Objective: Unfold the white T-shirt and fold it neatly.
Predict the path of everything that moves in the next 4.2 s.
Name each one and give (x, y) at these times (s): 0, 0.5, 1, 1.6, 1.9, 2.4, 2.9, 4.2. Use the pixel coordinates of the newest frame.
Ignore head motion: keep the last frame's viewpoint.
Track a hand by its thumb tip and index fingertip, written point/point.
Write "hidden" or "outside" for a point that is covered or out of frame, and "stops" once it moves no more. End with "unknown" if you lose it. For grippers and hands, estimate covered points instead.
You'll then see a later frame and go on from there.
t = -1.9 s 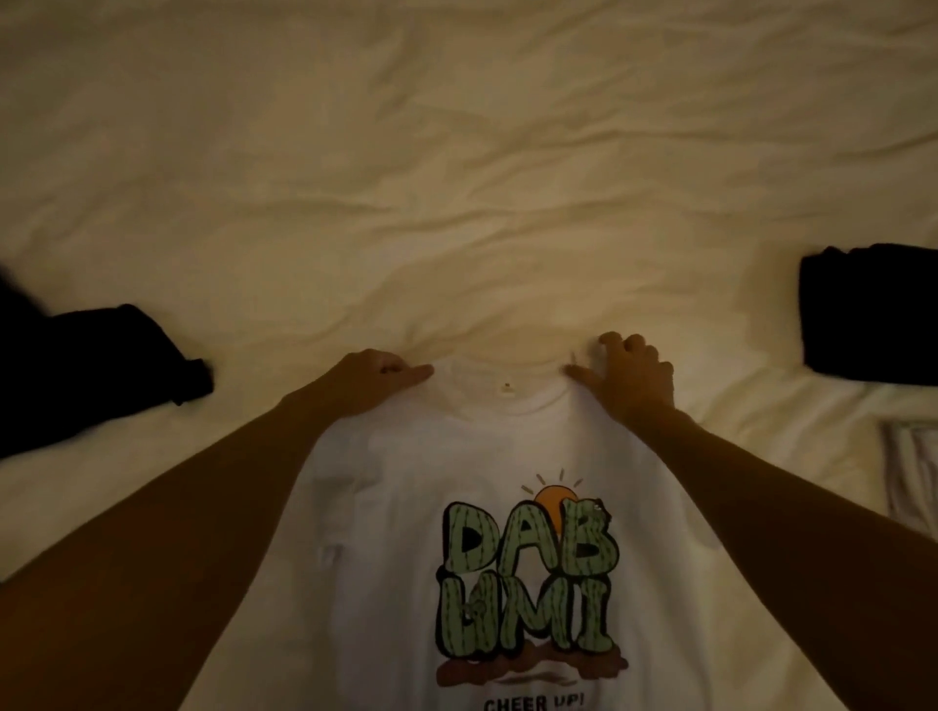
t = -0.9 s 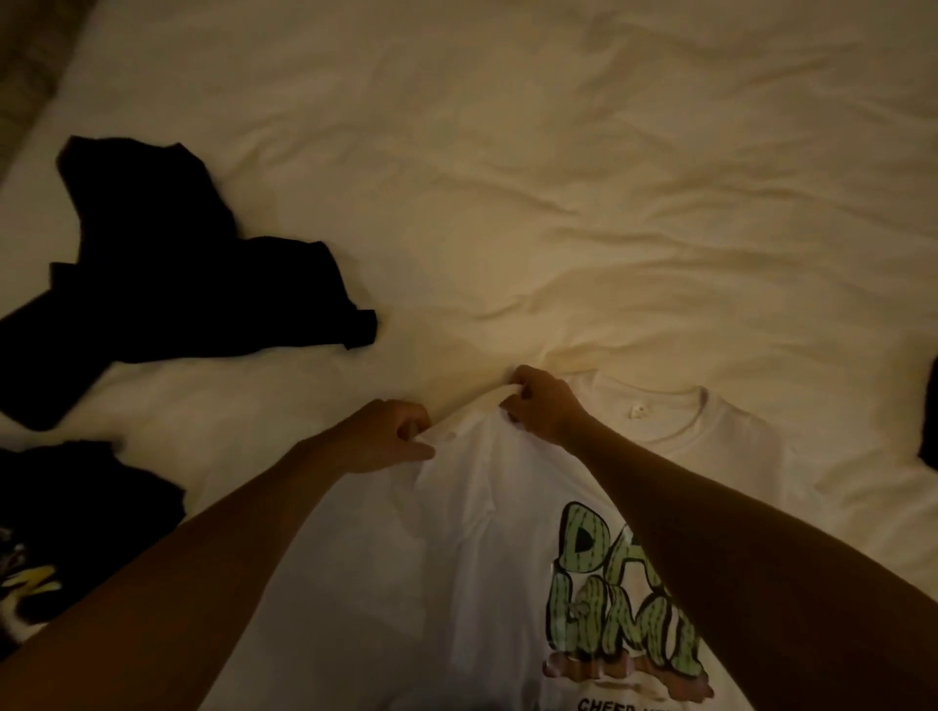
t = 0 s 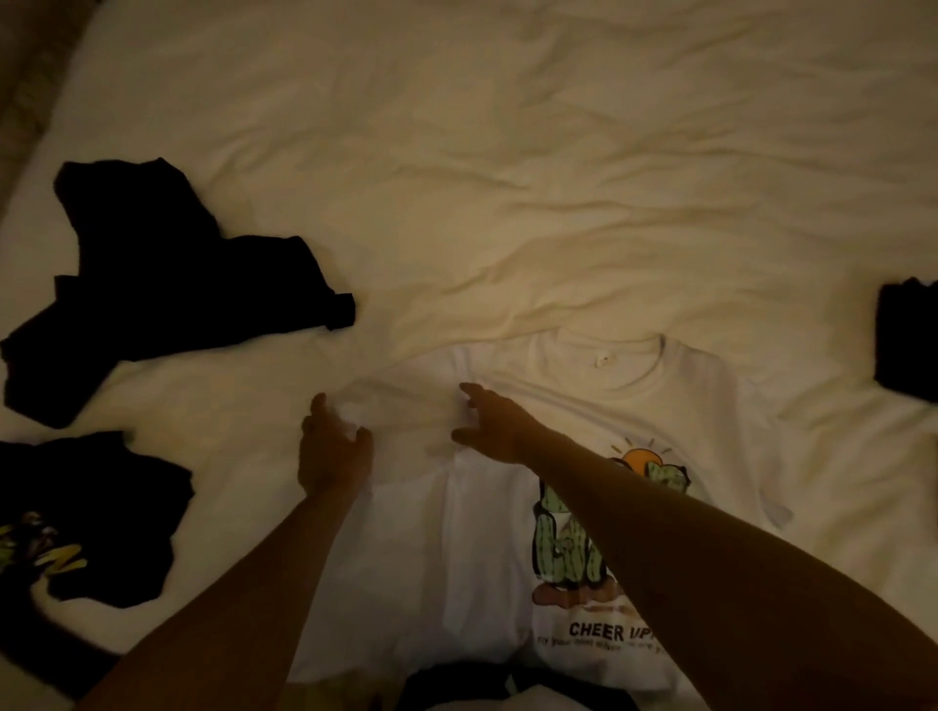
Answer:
white T-shirt with green cactus-letter print: (572, 557) (597, 554) (602, 545) (619, 542) (629, 542) (611, 509) (620, 434) (615, 438)
left hand: (361, 430)/(319, 397) (554, 430)/(533, 401) (701, 467)/(684, 444) (714, 450)/(697, 432) (602, 370)/(595, 331) (556, 319)/(543, 323) (574, 229)/(560, 230) (438, 282)/(417, 276)
right hand: (450, 432)/(465, 381) (701, 438)/(704, 433) (756, 469)/(775, 472) (881, 470)/(892, 465) (744, 392)/(761, 365) (692, 332)/(696, 337) (699, 251)/(713, 245) (797, 333)/(811, 330)

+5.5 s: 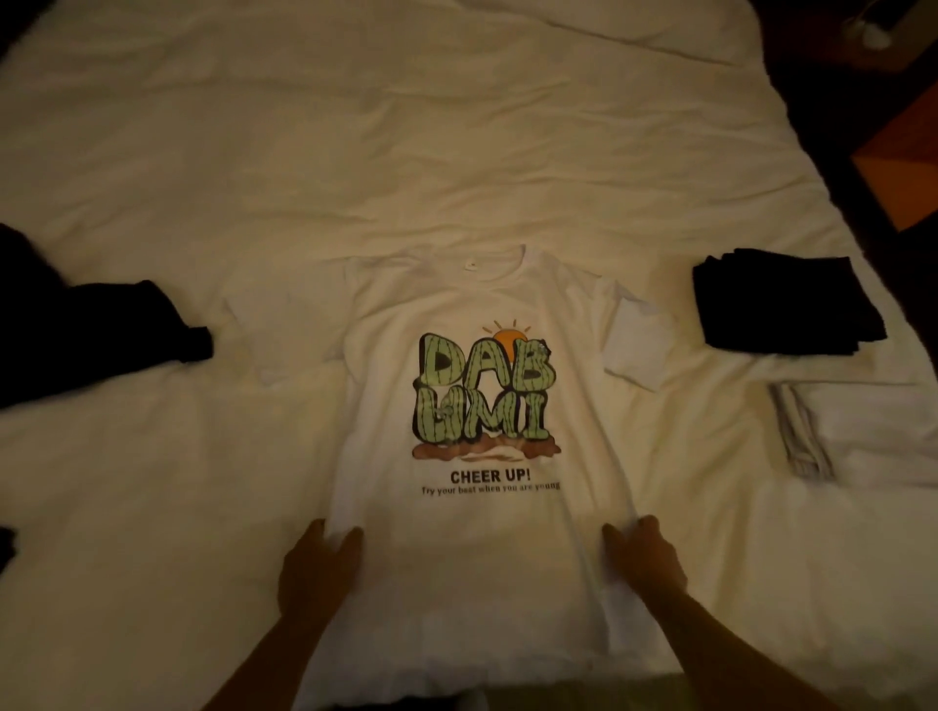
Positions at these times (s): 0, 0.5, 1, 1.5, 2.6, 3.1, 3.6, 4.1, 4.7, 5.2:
white T-shirt with green cactus-letter print: (487, 447) (490, 464) (489, 462) (487, 460) (488, 484) (489, 477) (489, 477) (489, 456) (484, 450) (482, 450)
left hand: (357, 530)/(327, 529) (298, 666)/(302, 696) (289, 671)/(286, 631) (301, 640)/(303, 596) outside (279, 678)/(288, 699) (264, 459)/(274, 466) (260, 335)/(255, 363) (256, 312)/(258, 323) (378, 267)/(373, 265)
right hand: (605, 526)/(632, 532) (663, 626)/(660, 633) (641, 660)/(638, 614) (664, 625)/(653, 619) (689, 687)/(674, 665) (669, 645)/(666, 655) (462, 471)/(465, 485) (299, 382)/(298, 390) (266, 369)/(266, 372) (395, 306)/(374, 325)

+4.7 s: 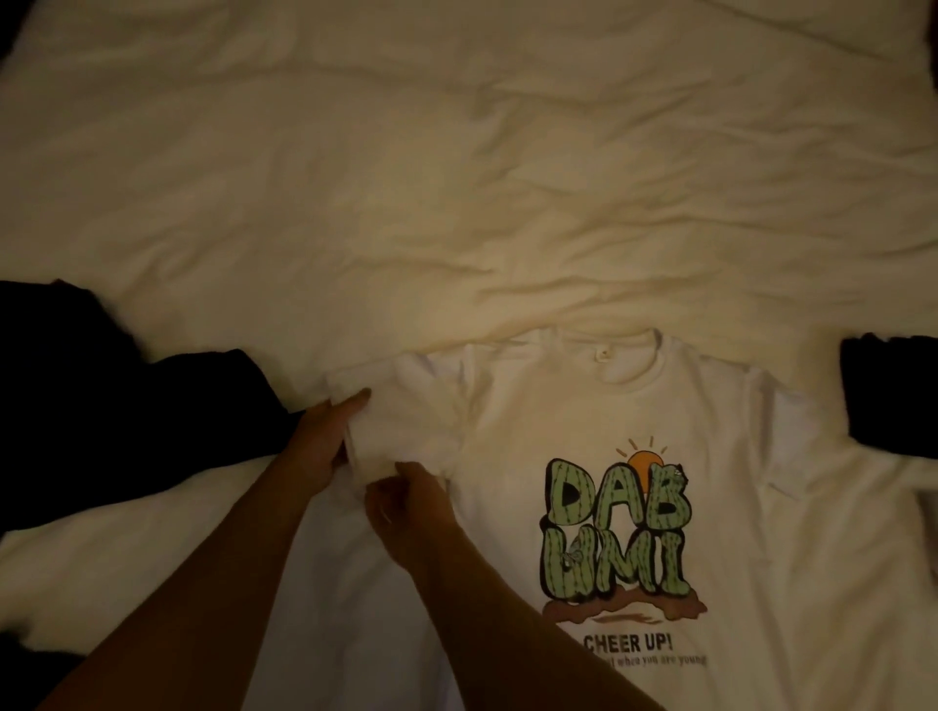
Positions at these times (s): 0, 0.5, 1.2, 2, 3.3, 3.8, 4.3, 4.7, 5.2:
white T-shirt with green cactus-letter print: (608, 550) (609, 553) (584, 562) (590, 542) (578, 556) (582, 560) (568, 541) (579, 522) (589, 525)
left hand: (367, 387)/(361, 388) (531, 363)/(518, 351) (613, 441)/(595, 382) (812, 417)/(810, 397) (606, 450)/(587, 396) (636, 469)/(629, 424) (534, 340)/(520, 341) (573, 288)/(550, 279) (545, 319)/(529, 290)
right hand: (385, 466)/(383, 468) (558, 423)/(525, 437) (585, 495)/(588, 507) (794, 480)/(798, 489) (663, 469)/(658, 448) (656, 460)/(660, 456) (677, 362)/(693, 358) (723, 346)/(736, 331) (673, 408)/(677, 400)

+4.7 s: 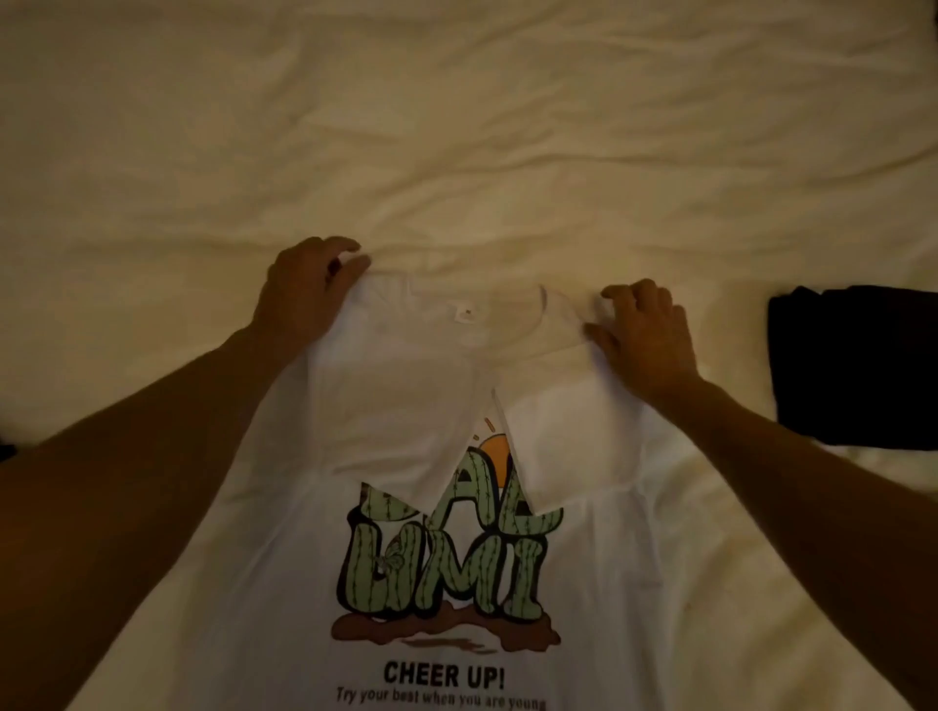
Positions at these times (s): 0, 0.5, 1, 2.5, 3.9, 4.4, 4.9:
white T-shirt with green cactus-letter print: (451, 550) (455, 558) (455, 551) (444, 703) (455, 609) (454, 600) (452, 592)
left hand: (369, 265)/(355, 256) (348, 308)/(331, 273) (368, 300)/(350, 278) (277, 493)/(246, 491) (390, 447)/(361, 385) (290, 503)/(239, 479) (216, 702)/(216, 710)
right hand: (592, 324)/(613, 304) (507, 413)/(533, 399) (571, 340)/(599, 325) (635, 546)/(671, 532) (546, 453)/(585, 406) (624, 524)/(673, 502) (629, 655)/(630, 653)

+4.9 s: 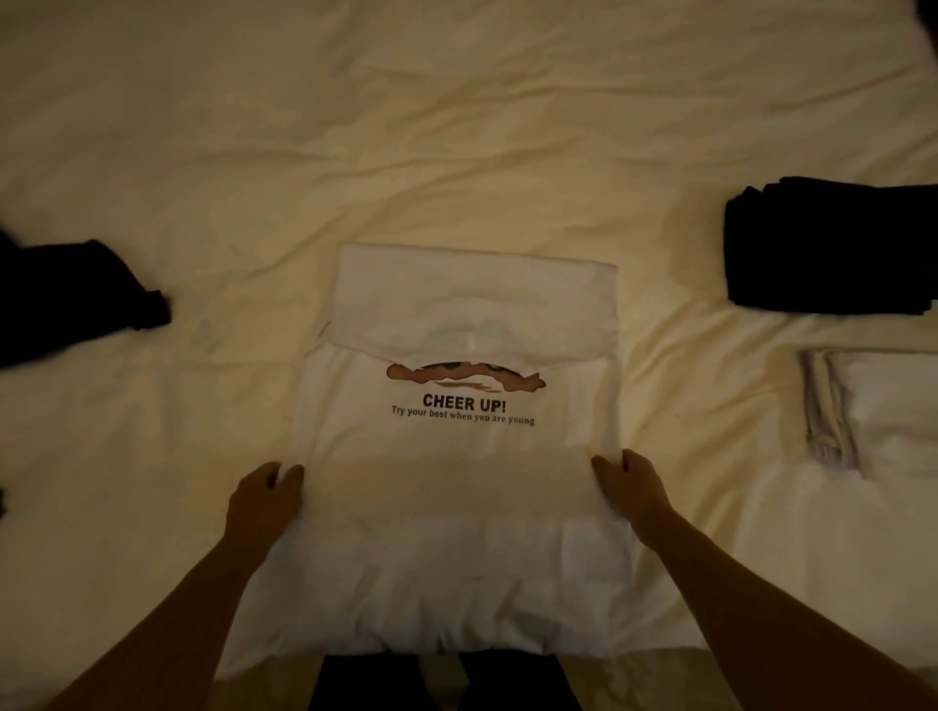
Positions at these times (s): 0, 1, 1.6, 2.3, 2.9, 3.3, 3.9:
white T-shirt with green cactus-letter print: (463, 410) (463, 416) (464, 401) (455, 464) stops
left hand: (298, 467)/(296, 480) (365, 268)/(354, 279) (345, 254)/(332, 257) (307, 421)/(316, 416) (331, 355)/(328, 352) (320, 378)/(315, 387) (448, 398)/(431, 354)
right hand: (596, 458)/(599, 465) (587, 287)/(600, 293) (609, 284)/(617, 282) (620, 463)/(604, 443) (606, 389)/(616, 380) (601, 404)/(614, 394) (473, 402)/(486, 365)

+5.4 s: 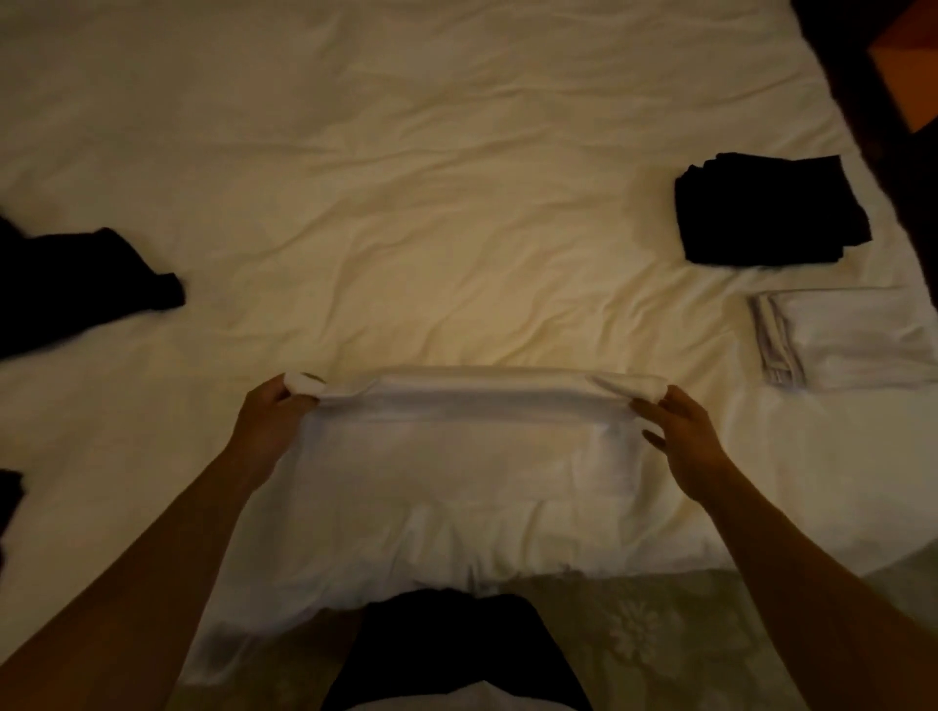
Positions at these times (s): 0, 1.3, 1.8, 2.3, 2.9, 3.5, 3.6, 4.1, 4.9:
white T-shirt with green cactus-letter print: (472, 432) (466, 450) (463, 453) (463, 454) (460, 450) (448, 459) (433, 469) (382, 457) (388, 439)
left hand: (316, 395)/(321, 381) (469, 439)/(460, 405) (322, 431)/(289, 416) (330, 451)/(287, 432) (476, 465)/(489, 427) (477, 471)/(475, 446) (458, 461)/(457, 452) (354, 415)/(380, 429) (341, 417)/(344, 421)
right hand: (632, 399)/(633, 383) (479, 443)/(488, 410) (596, 425)/(623, 414) (598, 435)/(606, 434) (612, 449)/(611, 444) (552, 443)/(564, 429) (502, 438)/(515, 427) (374, 450)/(389, 449) (430, 491)/(474, 455)

